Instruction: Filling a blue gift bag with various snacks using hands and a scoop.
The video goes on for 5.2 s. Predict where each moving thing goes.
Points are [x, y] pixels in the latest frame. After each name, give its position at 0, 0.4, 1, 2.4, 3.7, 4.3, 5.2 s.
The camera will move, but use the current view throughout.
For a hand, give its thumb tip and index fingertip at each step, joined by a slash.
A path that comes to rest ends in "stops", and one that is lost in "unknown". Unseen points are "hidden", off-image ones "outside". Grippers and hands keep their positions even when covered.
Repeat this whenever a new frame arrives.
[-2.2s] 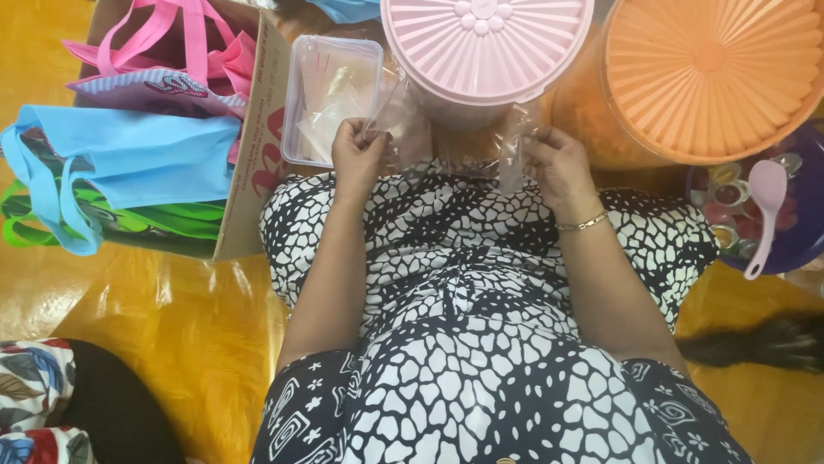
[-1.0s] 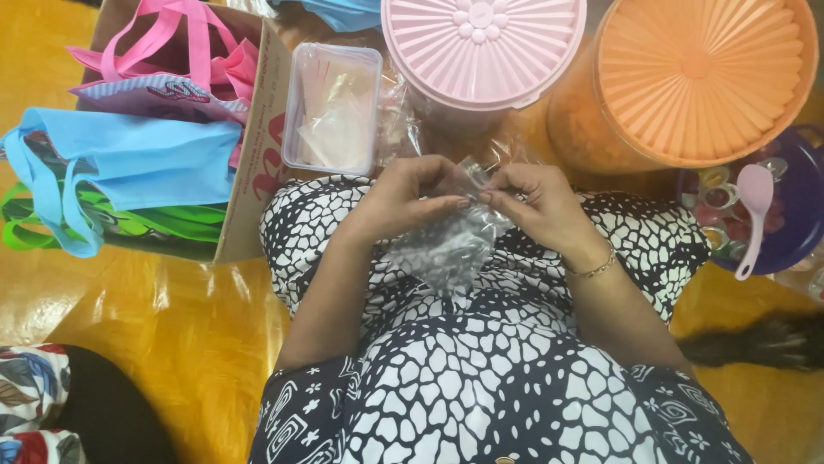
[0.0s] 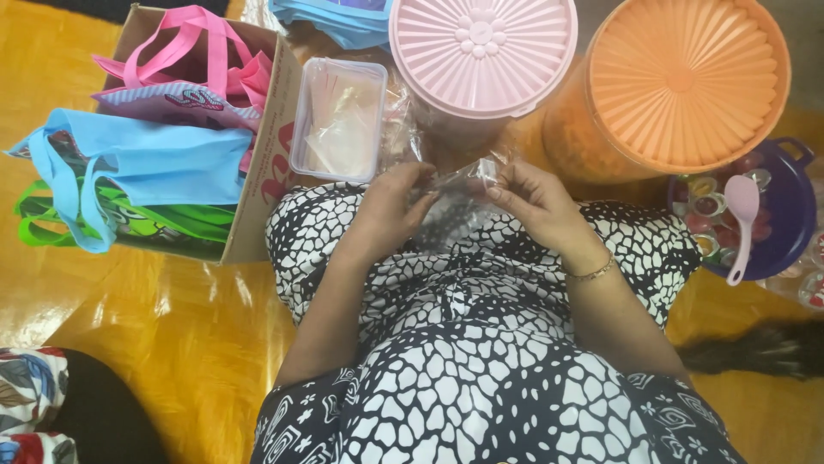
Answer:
small clear zip bag: [456, 206] [462, 198] [434, 193] [449, 195] [477, 193] [428, 181] [375, 119]
round pink lid: [483, 39] [483, 39] [482, 37] [483, 39] hidden [694, 75] [693, 73]
pink plastic scoop: [742, 218] [742, 218] [742, 218] [742, 218] [742, 218] [742, 218] outside
left hand: [434, 198]/[435, 174] [476, 218]/[469, 162] [458, 215]/[436, 174] [472, 211]/[451, 179] [485, 197]/[482, 173] [472, 205]/[433, 148] [408, 109]/[378, 101]
right hand: [481, 187]/[490, 199] [460, 219]/[466, 220] [533, 106]/[521, 103] [502, 113]/[515, 119] unknown

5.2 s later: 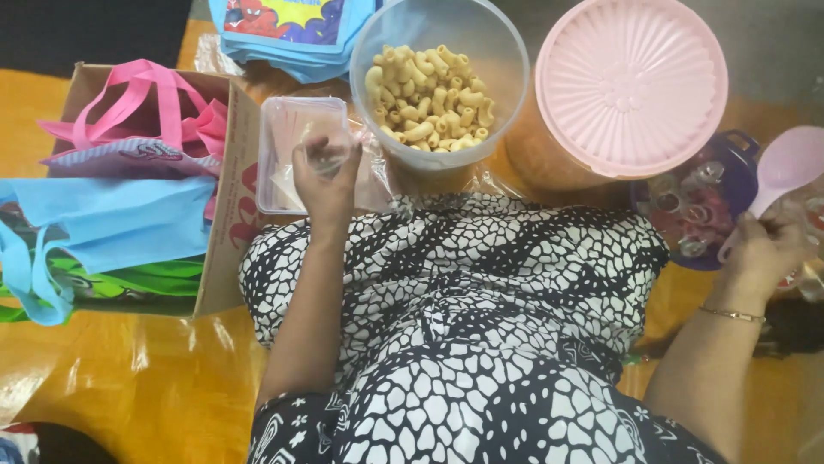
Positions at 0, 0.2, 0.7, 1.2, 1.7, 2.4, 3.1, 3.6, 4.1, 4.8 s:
small clear zip bag: [332, 157] [362, 136] [387, 211] [389, 222] [390, 201] [368, 187] [454, 94] [455, 99] [458, 111] [471, 118]
clear round tub of macaroni snacks: [438, 88] [437, 87] [453, 130] [458, 145] [455, 136] [446, 121] stops
pink plastic scoop: [780, 178] [671, 121] [492, 150] [477, 182] [438, 175] [429, 124] [535, 64] [473, 66] [422, 68] [518, 29]
left hand: [364, 145]/[334, 139] [393, 122]/[359, 115] [417, 205]/[383, 187] [430, 216]/[395, 200] [420, 199]/[385, 191] [406, 183]/[361, 167] [477, 113]/[439, 65] [488, 113]/[449, 77] [500, 112]/[475, 70] [452, 140]/[453, 112]
right hand: [744, 215]/[760, 221] [681, 179]/[683, 172] [526, 195]/[527, 183] [490, 210]/[495, 201] [445, 183]/[445, 177] [453, 139]/[450, 131] [610, 73]/[589, 75] [539, 77]/[529, 84] [461, 103]/[478, 100] [525, 93]/[530, 89]

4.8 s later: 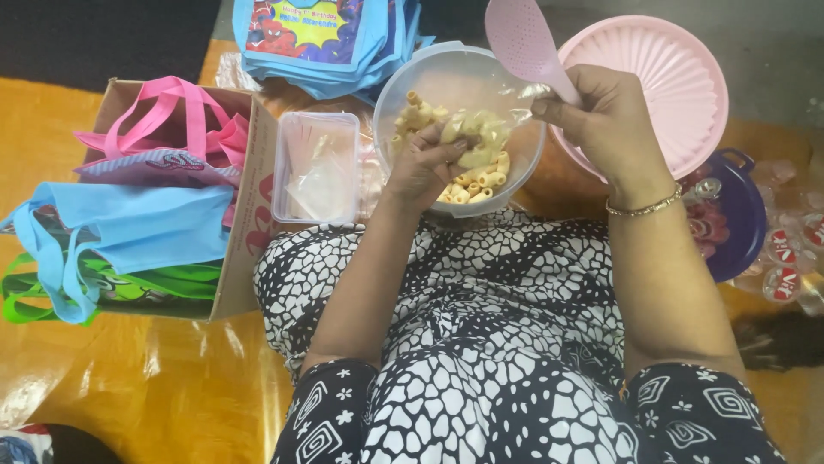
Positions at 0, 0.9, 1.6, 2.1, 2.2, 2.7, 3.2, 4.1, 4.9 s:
small clear zip bag: [483, 129] [467, 143] [448, 155] [394, 113] [404, 114] [411, 121] [334, 114] [423, 94] [459, 126]
pink plastic scoop: [528, 49] [502, 58] [415, 118] [467, 106] [538, 121] [519, 134] [434, 144] [517, 68] [476, 96]
left hand: [464, 150]/[465, 123] [446, 142]/[456, 113] [481, 157]/[450, 104] [430, 116]/[388, 91] [436, 118]/[394, 92] [441, 119]/[396, 100] [381, 102]/[329, 80] [446, 115]/[409, 75] [479, 148]/[453, 110]
right hand: [533, 106]/[538, 103] [512, 113]/[520, 114] [459, 146]/[465, 131] [497, 130]/[491, 122] [486, 132]/[484, 121] [447, 149]/[453, 148] [438, 147]/[435, 150] [550, 57]/[543, 62] [474, 76]/[519, 96]

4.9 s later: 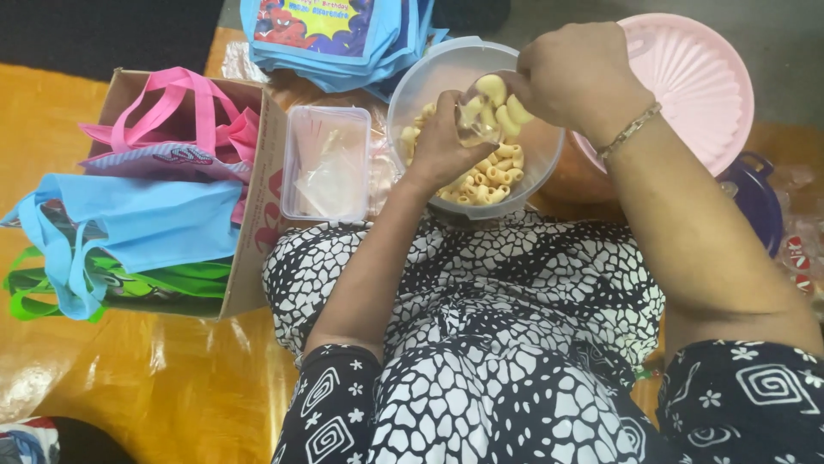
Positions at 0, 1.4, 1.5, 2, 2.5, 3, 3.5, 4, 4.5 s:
small clear zip bag: [476, 124] [463, 135] [470, 137] [484, 129] [481, 123] [477, 131] [444, 138] [394, 128] [417, 118]
pink plastic scoop: [496, 93] [440, 103] [461, 80] [511, 53] [502, 54] [489, 69] [445, 103] [470, 103] [530, 118]
left hand: [496, 147]/[470, 107] [492, 137]/[464, 96] [486, 143]/[459, 94] [483, 150]/[477, 113] [477, 162]/[474, 102] [470, 153]/[446, 85] [473, 142]/[437, 89] [424, 156]/[380, 105] [448, 146]/[404, 97]
right hand: [495, 72]/[540, 94] [473, 122]/[472, 118] [484, 104]/[483, 100] [527, 82]/[529, 72] [519, 83]/[524, 73] [508, 88]/[513, 78] [474, 116]/[470, 100] [508, 114]/[496, 109] [471, 142]/[477, 152]

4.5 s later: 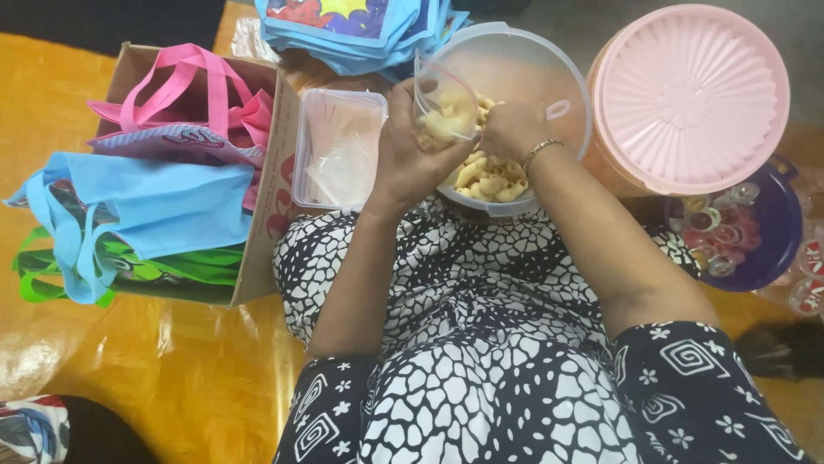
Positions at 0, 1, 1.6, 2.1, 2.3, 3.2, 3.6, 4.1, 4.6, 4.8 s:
small clear zip bag: [445, 110] [361, 105] [499, 107] [516, 116] [504, 118] [498, 132] [501, 125] [513, 136] [524, 145] [527, 149]
pink plastic scoop: [554, 112] [472, 111] [591, 51] [547, 80] [521, 78] [503, 74] [516, 66] [529, 91] [543, 99] [555, 86]
left hand: [476, 141]/[432, 87] [407, 105]/[358, 71] [514, 127]/[488, 83] [536, 138]/[505, 100] [525, 136]/[490, 86] [516, 131]/[495, 100] [524, 151]/[472, 76] [523, 165]/[523, 117] [528, 167]/[534, 121] [536, 169]/[540, 119]
right hand: [490, 135]/[496, 145] [497, 106]/[486, 120] [650, 50]/[637, 61] [573, 66]/[588, 94] [541, 68]/[559, 87] [502, 127]/[531, 95] [527, 101]/[543, 95] [556, 112]/[544, 107] [564, 118]/[558, 89] [564, 111]/[568, 90]

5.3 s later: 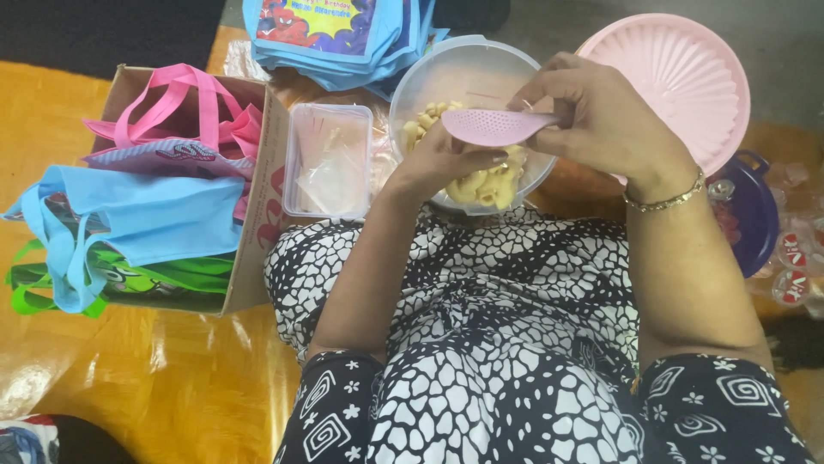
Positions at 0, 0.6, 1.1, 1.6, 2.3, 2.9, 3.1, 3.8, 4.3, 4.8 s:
small clear zip bag: [487, 170] [484, 166] [483, 185] [481, 162] [479, 142] [479, 154] [455, 140] [386, 139] [394, 139] [395, 140]
pink plastic scoop: [496, 126] [482, 116] [489, 148] [485, 105] [524, 75] [485, 117] [511, 69] [461, 132] [457, 163] [455, 176]
left hand: [505, 161]/[501, 123] [504, 149]/[500, 131] [491, 151]/[497, 128] [489, 141]/[491, 128] [493, 166]/[488, 121] [502, 184]/[492, 139] [477, 172]/[470, 130] [419, 151]/[400, 108] [429, 154]/[410, 116] [428, 152]/[409, 117]
right hand: [535, 138]/[512, 110] [499, 135]/[491, 118] [531, 153]/[518, 155] [512, 118]/[508, 113] [510, 104]/[518, 100] [493, 129]/[501, 117] [491, 99]/[508, 82] [473, 129]/[476, 126] [469, 152]/[466, 149] [467, 166]/[463, 161]

